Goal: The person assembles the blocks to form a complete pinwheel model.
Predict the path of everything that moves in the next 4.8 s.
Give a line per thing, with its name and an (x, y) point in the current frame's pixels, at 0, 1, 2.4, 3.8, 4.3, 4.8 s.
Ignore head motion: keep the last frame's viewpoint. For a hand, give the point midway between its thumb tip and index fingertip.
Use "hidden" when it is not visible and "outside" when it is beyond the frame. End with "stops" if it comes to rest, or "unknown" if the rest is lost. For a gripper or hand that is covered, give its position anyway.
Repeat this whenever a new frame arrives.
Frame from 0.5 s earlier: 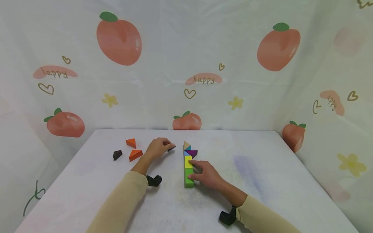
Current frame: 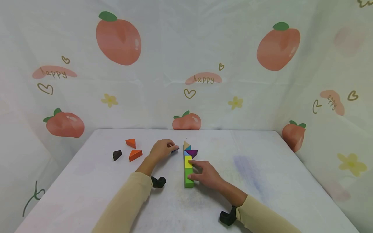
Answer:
dark blue triangular block: (174, 151) (174, 151) (177, 148) (181, 148) stops

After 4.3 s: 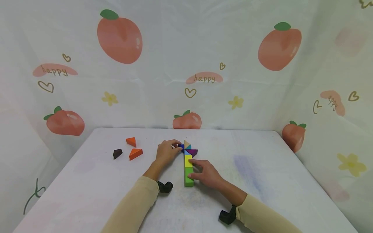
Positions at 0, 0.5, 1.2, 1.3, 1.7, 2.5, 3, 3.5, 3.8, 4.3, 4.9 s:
orange triangular block: (136, 153) (136, 153) (136, 153) (136, 153) (136, 153) (136, 153) (137, 152) (143, 151) (149, 150) (160, 149) (169, 150)
left hand: (180, 147) (176, 144) (161, 146) (160, 146) (151, 148) (135, 150) (132, 152) (139, 150) (147, 150) (159, 149) (168, 149)

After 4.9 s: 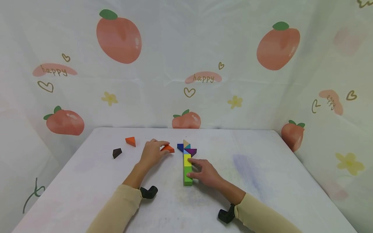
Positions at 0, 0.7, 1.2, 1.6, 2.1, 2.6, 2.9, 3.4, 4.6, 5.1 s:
orange triangular block: (168, 150) (173, 150) (175, 150) stops
left hand: (167, 149) (172, 149) (174, 148) (175, 147) (176, 147) (176, 147) (176, 147) (177, 147) (157, 143) (141, 144)

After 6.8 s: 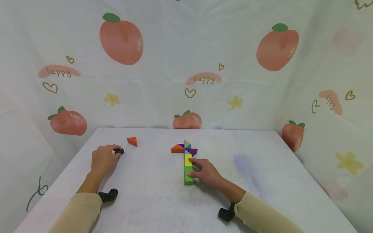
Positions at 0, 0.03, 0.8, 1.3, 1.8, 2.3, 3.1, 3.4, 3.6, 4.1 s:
dark brown triangular block: (119, 151) (120, 151) (130, 148) (145, 143) (162, 144) (172, 151) (177, 156) (178, 155) (179, 155) (181, 153)
left hand: (116, 152) (116, 152) (127, 149) (142, 144) (160, 144) (171, 151) (174, 157) (174, 157) (175, 157) (178, 155)

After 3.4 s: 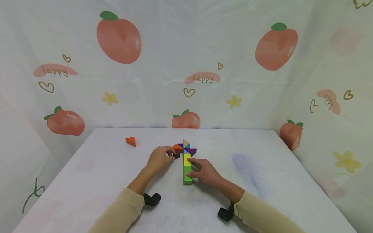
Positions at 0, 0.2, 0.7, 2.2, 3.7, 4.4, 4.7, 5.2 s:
orange triangular block: (131, 140) (131, 140) (131, 140) (131, 140) (131, 140) (134, 144) (136, 143) (143, 143)
left hand: (173, 157) (174, 157) (176, 155) (168, 146) (136, 144) (132, 145) (134, 145) (142, 144)

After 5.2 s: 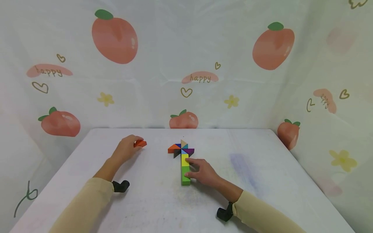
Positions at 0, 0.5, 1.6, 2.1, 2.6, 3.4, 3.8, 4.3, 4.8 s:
orange triangular block: (140, 144) (149, 147) (163, 159) (164, 160) (168, 161) (175, 159) (177, 158) stops
left hand: (139, 145) (148, 148) (163, 161) (163, 161) (167, 163) (175, 165) stops

